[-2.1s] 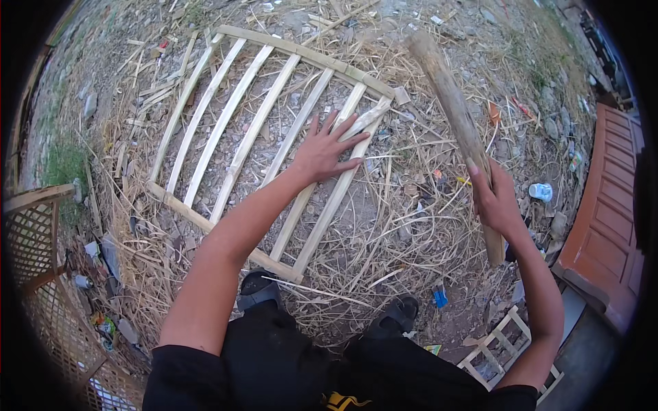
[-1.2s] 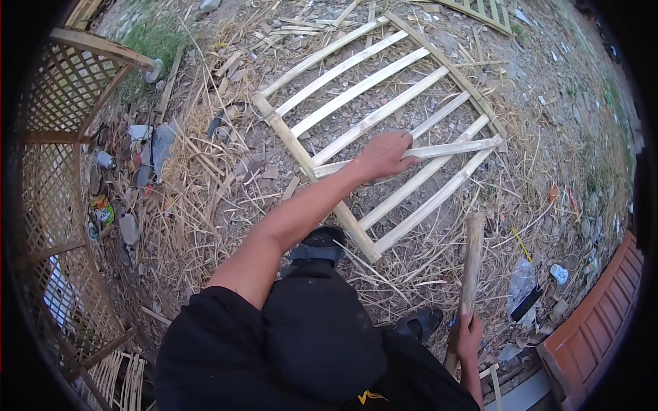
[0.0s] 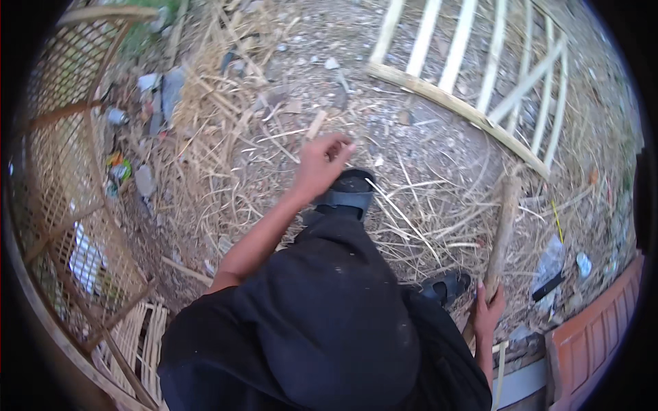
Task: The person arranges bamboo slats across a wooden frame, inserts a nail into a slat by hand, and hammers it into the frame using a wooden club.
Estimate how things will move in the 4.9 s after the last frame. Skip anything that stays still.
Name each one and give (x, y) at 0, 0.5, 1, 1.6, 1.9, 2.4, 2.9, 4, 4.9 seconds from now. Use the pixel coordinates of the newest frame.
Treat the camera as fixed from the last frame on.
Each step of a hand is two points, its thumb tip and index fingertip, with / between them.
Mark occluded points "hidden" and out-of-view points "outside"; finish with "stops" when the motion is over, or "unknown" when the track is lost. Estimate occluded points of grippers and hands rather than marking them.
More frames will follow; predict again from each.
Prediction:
thick wooden club: (498, 257) (496, 251) (494, 258) (486, 271) (487, 270) (487, 275) (479, 284) (480, 281) (480, 275)
flat bamboo slat: hidden hidden hidden hidden (178, 199) outside (423, 27) outside (437, 18)
left hand: (351, 148)/(346, 145) (214, 173)/(215, 173) (264, 247)/(256, 249) (220, 221)/(215, 224) (171, 186)/(169, 188) unknown
right hand: (483, 282)/(484, 287) (482, 280)/(486, 280) (479, 284)/(486, 286) (472, 291)/(477, 293) (475, 290)/(483, 289) (474, 292)/(482, 296) (465, 303)/(472, 305) (466, 301)/(476, 298) (464, 294)/(468, 298)

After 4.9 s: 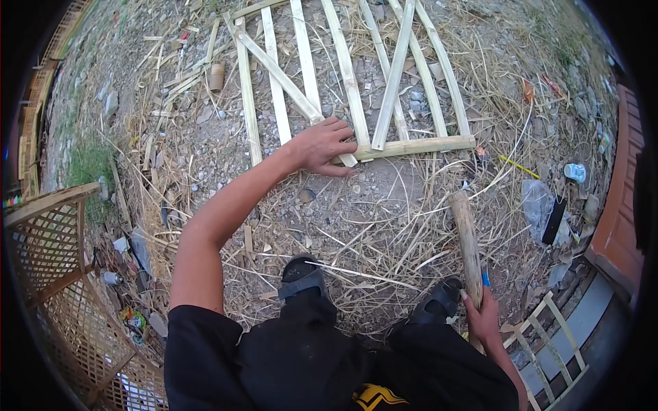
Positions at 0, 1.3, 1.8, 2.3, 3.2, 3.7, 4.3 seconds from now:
thick wooden club: (472, 269) (468, 263) (464, 259) (461, 259) (458, 257) (456, 257) (451, 254)
flat bamboo slat: (286, 84) (300, 84) (302, 81) (306, 80) (304, 87) stops
left hand: (349, 174)/(346, 148) (353, 160)/(350, 131) (363, 159)/(358, 127) (366, 157)/(362, 127) (366, 160)/(362, 129) (368, 162)/(362, 132) (364, 160)/(355, 121)
right hand: (464, 296)/(474, 294) (461, 292)/(469, 290) (458, 288)/(467, 286) (454, 289)/(465, 283) (452, 287)/(463, 282) (451, 285)/(464, 280) (446, 283)/(458, 283)

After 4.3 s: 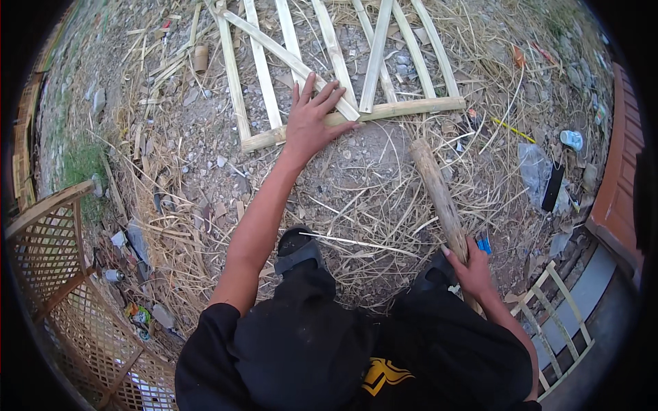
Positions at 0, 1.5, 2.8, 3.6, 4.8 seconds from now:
thick wooden club: (449, 221) (447, 224) (429, 224) stops
left hand: (354, 127)/(342, 89) (354, 123)/(345, 91) (351, 121)/(344, 91) (339, 116)/(336, 86) (337, 119)/(332, 84)
right hand: (446, 251)/(458, 251) (440, 251)/(453, 249) (423, 245)/(442, 238) (506, 194)/(508, 199) (537, 177)/(537, 178)

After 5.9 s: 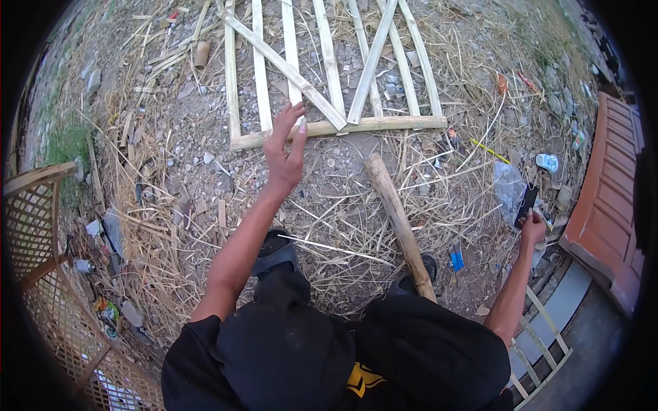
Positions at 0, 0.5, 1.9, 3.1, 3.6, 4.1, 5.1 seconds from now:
thick wooden club: (403, 228) (403, 228) (398, 226) (399, 216) (384, 181) (382, 182) (382, 188)
small metal nail: hidden (376, 191) (335, 121) (339, 122) (339, 121) (339, 120) hidden
left hand: (303, 128)/(304, 110) (369, 189)/(377, 185) (330, 124)/(327, 117) (336, 127)/(335, 121) (337, 129)/(337, 122) (334, 132)/(334, 129) (336, 128)/(336, 124)
right hand: (528, 207)/(529, 208) (376, 198)/(372, 205) (408, 251)/(417, 242) (399, 259)/(416, 245) (388, 224)/(405, 206) (383, 229)/(400, 211) (383, 224)/(400, 209)

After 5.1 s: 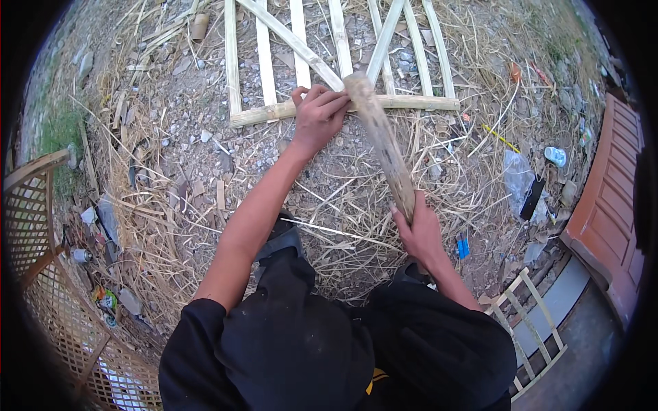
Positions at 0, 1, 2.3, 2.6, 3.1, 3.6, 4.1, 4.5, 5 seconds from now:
thick wooden club: (396, 170) (398, 167) (389, 171) (398, 166) (418, 156) (419, 159) (401, 160) (398, 161) (393, 159)
left hand: (348, 104)/(348, 99) (349, 107)/(349, 101) (349, 103)/(351, 98) (351, 102)/(351, 97) (342, 110)/(349, 94) (346, 57)/(347, 42) (342, 53)/(339, 31) (348, 57)/(342, 32) (348, 55)/(341, 30)
right hand: (395, 208)/(412, 192) (390, 214)/(405, 201) (386, 208)/(401, 198) (391, 208)/(408, 194) (399, 206)/(410, 198) (400, 208)/(411, 200) (388, 207)/(401, 201) stops

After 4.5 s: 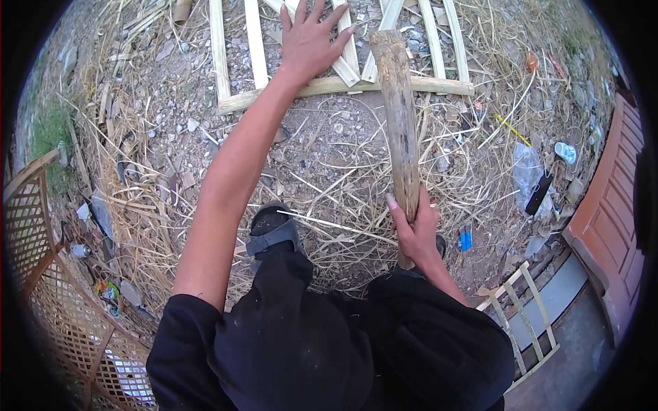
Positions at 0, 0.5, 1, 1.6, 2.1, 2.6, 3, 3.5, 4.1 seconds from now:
thick wooden club: (403, 149) (397, 147) (401, 146) (394, 150) (393, 150) (392, 153) (390, 153) (398, 150) (411, 150)
right hand: (390, 201)/(403, 194) (387, 202)/(403, 189) (390, 195)/(405, 181) (385, 195)/(398, 187) (383, 195)/(398, 188) (382, 197)/(396, 189) (381, 196)/(394, 188) (393, 191)/(412, 178) (399, 191)/(411, 185)

